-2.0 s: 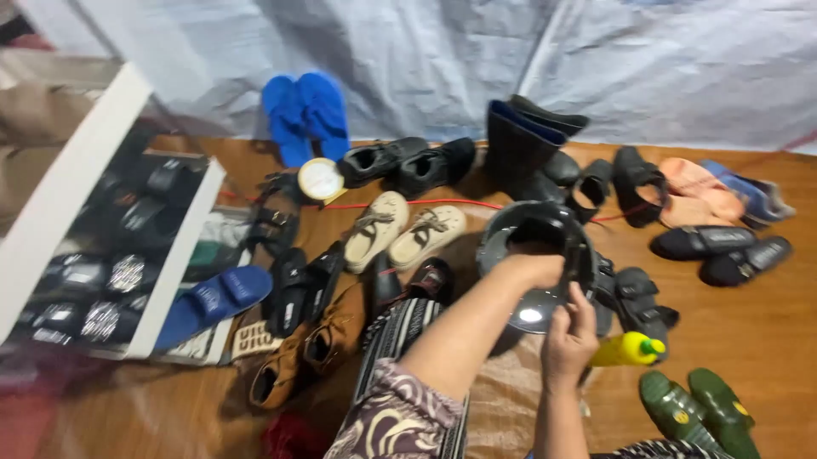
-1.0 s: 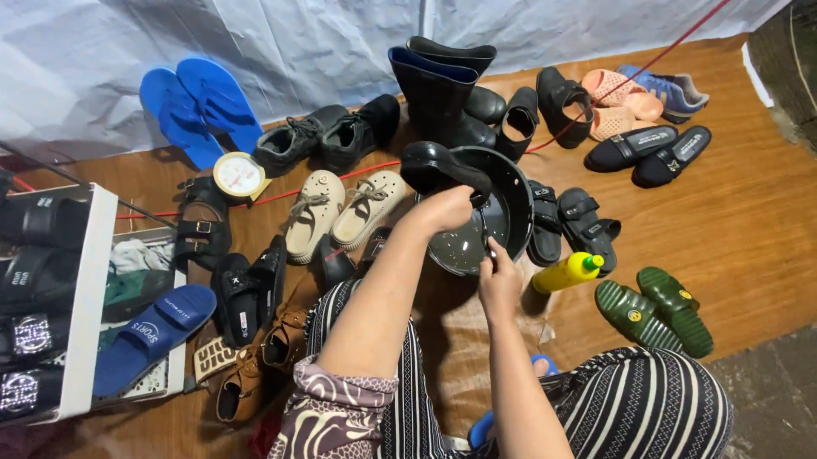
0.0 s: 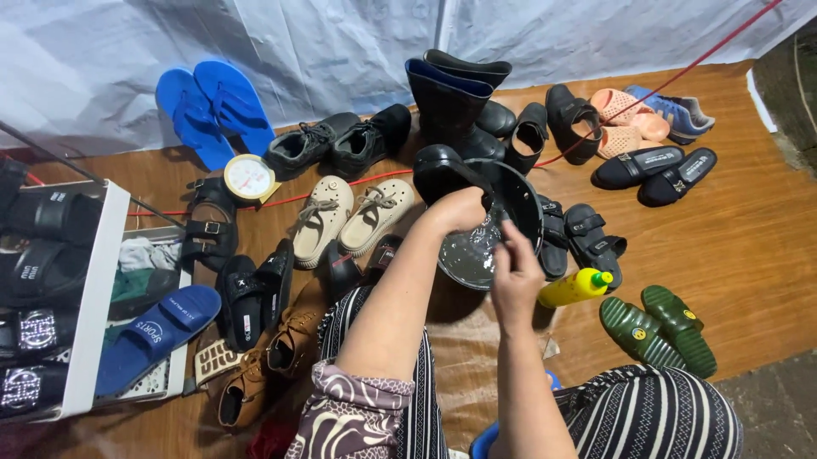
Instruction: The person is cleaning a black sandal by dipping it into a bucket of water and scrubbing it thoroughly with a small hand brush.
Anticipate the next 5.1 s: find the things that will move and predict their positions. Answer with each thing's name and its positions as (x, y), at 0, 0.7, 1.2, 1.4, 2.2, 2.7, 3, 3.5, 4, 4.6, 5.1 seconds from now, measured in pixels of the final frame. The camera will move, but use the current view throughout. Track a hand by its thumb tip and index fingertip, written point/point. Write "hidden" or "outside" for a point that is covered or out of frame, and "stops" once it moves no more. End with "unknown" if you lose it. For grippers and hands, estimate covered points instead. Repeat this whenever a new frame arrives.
black slide sandal: (451, 176) (429, 183) (427, 195) (425, 196) (419, 194) (419, 194) (415, 195) (423, 193) (426, 193) (429, 184) (425, 181)
small dark hand brush: (500, 217) (504, 221) (504, 232) (491, 234) (497, 228) (479, 234) (482, 235) (484, 229) (505, 230) (469, 234) (488, 218)
left hand: (474, 214)/(481, 212) (521, 176)/(506, 179) (497, 150)/(501, 187) (495, 146)/(501, 186) (479, 139)/(484, 171) (474, 117)/(473, 153) (461, 113)/(464, 146) (491, 135)/(494, 166) (489, 152)/(492, 181) (523, 169)/(490, 189) (491, 148)/(480, 177)
right hand: (500, 249)/(506, 223) (500, 251)/(509, 227) (497, 257)/(506, 235) (488, 258)/(497, 237) (490, 265)/(499, 244) (474, 265)/(483, 244) (476, 268)/(484, 248) (480, 260)/(489, 241) (495, 261)/(505, 242) (479, 253)/(472, 238) (486, 249)/(492, 223)

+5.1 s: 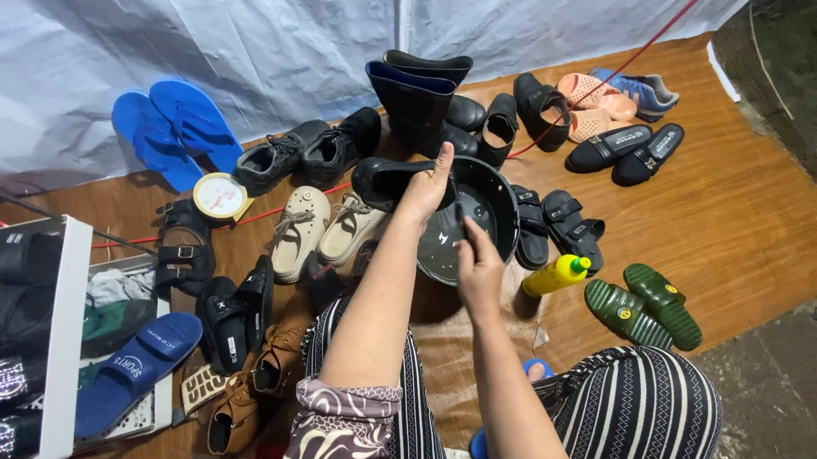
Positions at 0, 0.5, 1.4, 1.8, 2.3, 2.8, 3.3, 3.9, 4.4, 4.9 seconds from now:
black slide sandal: (392, 182) (419, 186) (440, 194) (444, 200) (461, 209) (499, 207) (501, 205) (492, 194) (501, 204) (491, 241)
small dark hand brush: (460, 213) (465, 220) (479, 200) (485, 204) (501, 207) (492, 205) (498, 204) (481, 183) (476, 179) (457, 186)
left hand: (451, 143)/(447, 173) (502, 202)/(472, 212) (493, 223)/(477, 235) (501, 232)/(485, 249) (509, 239)/(492, 245) (490, 224)/(476, 216) (493, 212)/(468, 212) (461, 196)/(459, 195) (469, 203)/(461, 198) (436, 214)/(439, 200)
right hand: (461, 244)/(465, 217) (466, 241)/(471, 219) (467, 245)/(486, 217) (467, 235)/(482, 221) (490, 236)/(512, 213) (492, 241)/(508, 223) (494, 238)/(513, 218) (448, 255)/(460, 242) (455, 246)/(455, 244) (442, 246)/(449, 240)

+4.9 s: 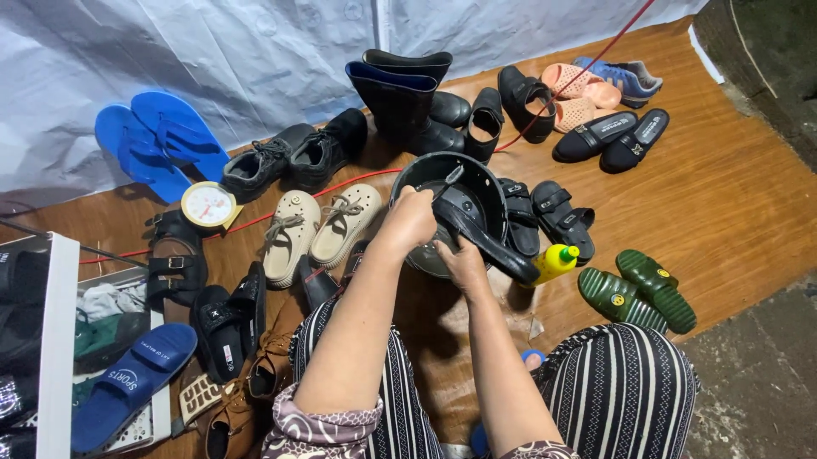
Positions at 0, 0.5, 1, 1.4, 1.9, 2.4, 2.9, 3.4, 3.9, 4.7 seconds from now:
black slide sandal: (483, 238) (476, 238) (480, 235) (481, 234) (484, 240) (482, 240) (471, 226) (474, 225) (483, 234) (488, 216)
small dark hand brush: (444, 186) (458, 228) (450, 213) (451, 200) (443, 193) (441, 202) (453, 213) (467, 216) (457, 213) (467, 232)
left hand: (424, 214)/(427, 200) (435, 237)/(440, 233) (434, 218)/(437, 219) (432, 212)/(435, 212) (423, 206)/(423, 209) (424, 212)/(422, 215) (438, 220)/(442, 219) (443, 226)/(446, 226) (434, 223)/(436, 226) (441, 240)/(438, 241)
right hand: (434, 246)/(441, 240) (431, 250)/(445, 235) (437, 246)/(457, 234) (438, 246)/(457, 241) (438, 248)/(456, 243) (430, 253)/(452, 243) (440, 249)/(454, 231) (442, 246)/(454, 225) (435, 251)/(458, 239) (434, 238)/(452, 217)

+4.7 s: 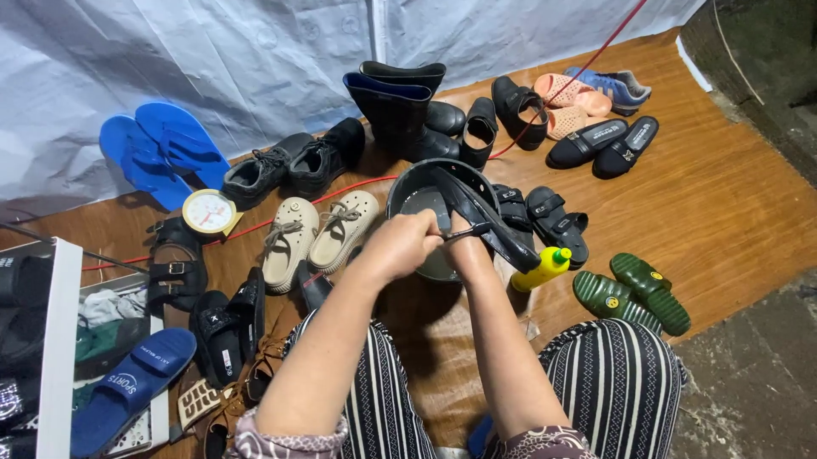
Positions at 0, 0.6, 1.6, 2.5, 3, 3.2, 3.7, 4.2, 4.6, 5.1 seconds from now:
black slide sandal: (483, 221) (466, 235) (451, 232) (454, 214) (440, 221) (437, 226) (451, 223) (451, 220) stops
small dark hand brush: (461, 233) (413, 221) (386, 225) (443, 206) (434, 224) (417, 201) (413, 208) (424, 222) (434, 223) (444, 231)
left hand: (435, 241)/(432, 243) (397, 236)/(393, 233) (383, 238)/(378, 235) (423, 215)/(412, 213) (415, 233)/(406, 235) (400, 214)/(388, 218) (398, 224)/(384, 227) (406, 231)/(397, 236) (417, 230)/(405, 237) (423, 236)/(413, 243)
right hand: (430, 242)/(447, 222) (417, 257)/(431, 238) (436, 233)/(445, 218) (513, 207)/(466, 189) (498, 214)/(451, 201) (492, 216)/(444, 202) (508, 215)/(460, 199) stops

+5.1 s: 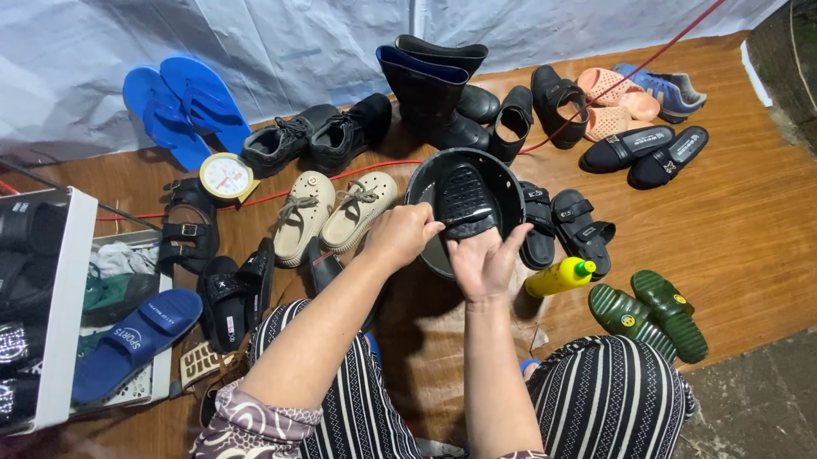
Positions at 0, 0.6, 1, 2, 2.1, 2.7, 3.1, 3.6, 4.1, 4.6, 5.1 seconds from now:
black slide sandal: (466, 205) (465, 206) (487, 203) (491, 202) (477, 204) (455, 210) (459, 211) (470, 209) (481, 209) (481, 206) (472, 211)
small dark hand brush: (460, 222) (457, 225) (455, 229) (458, 236) (459, 231) (434, 190) (430, 183) (446, 222) (445, 231) (453, 235) (455, 218)
left hand: (437, 225)/(425, 232) (435, 228)/(424, 236) (431, 234)/(422, 241) (434, 240)/(423, 245) (436, 235)/(424, 240) (418, 203)/(405, 213) (414, 200)/(400, 208) (429, 231)/(416, 235) (423, 239)/(410, 242) (431, 243)/(420, 245) (431, 229)/(422, 230)
right hand: (534, 217)/(481, 188) (526, 217)/(477, 190) (556, 223)/(505, 187) (563, 227)/(506, 189) (549, 223)/(492, 191) (528, 224)/(474, 195) (529, 224)/(474, 197) (541, 222)/(487, 195) (548, 226)/(494, 196) (548, 223)/(495, 194) (535, 217)/(486, 195)

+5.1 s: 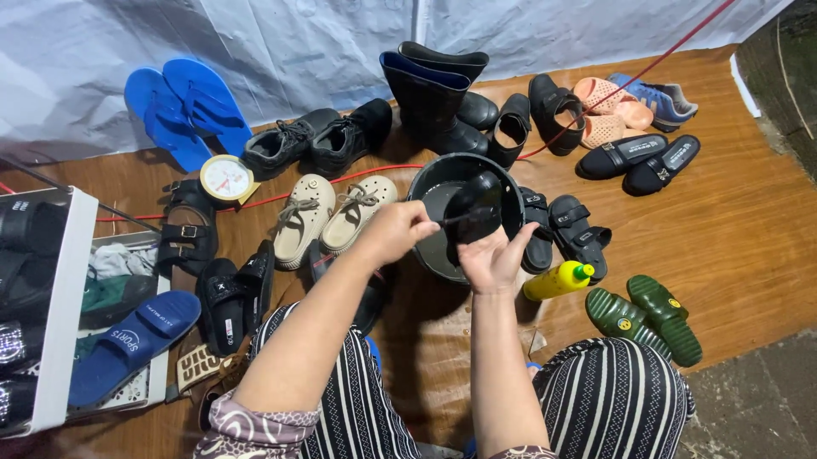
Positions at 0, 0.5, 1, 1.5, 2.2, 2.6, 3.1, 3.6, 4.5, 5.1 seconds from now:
black slide sandal: (474, 213) (507, 237) (514, 238) (494, 233) (499, 230) (501, 220) (482, 221) (479, 208) (461, 209) (459, 210)
small dark hand brush: (457, 219) (428, 208) (445, 215) (467, 224) (461, 245) (453, 230) (449, 222) (452, 236) (455, 227) (452, 216)
left hand: (433, 230)/(424, 231) (405, 216)/(405, 217) (440, 223)/(434, 228) (458, 234)/(456, 233) (441, 264)/(439, 251) (434, 255)/(431, 239) (434, 239)/(431, 220) (424, 254)/(424, 237) (429, 247)/(429, 229) (426, 240)/(422, 222)
right hand: (537, 219)/(488, 197) (551, 235)/(518, 221) (562, 239)/(529, 220) (532, 237)/(512, 226) (531, 229)/(516, 222) (531, 222)/(515, 217) (512, 220)/(496, 214) (530, 220)/(499, 202) (529, 222)/(478, 194) (528, 222)/(477, 193)

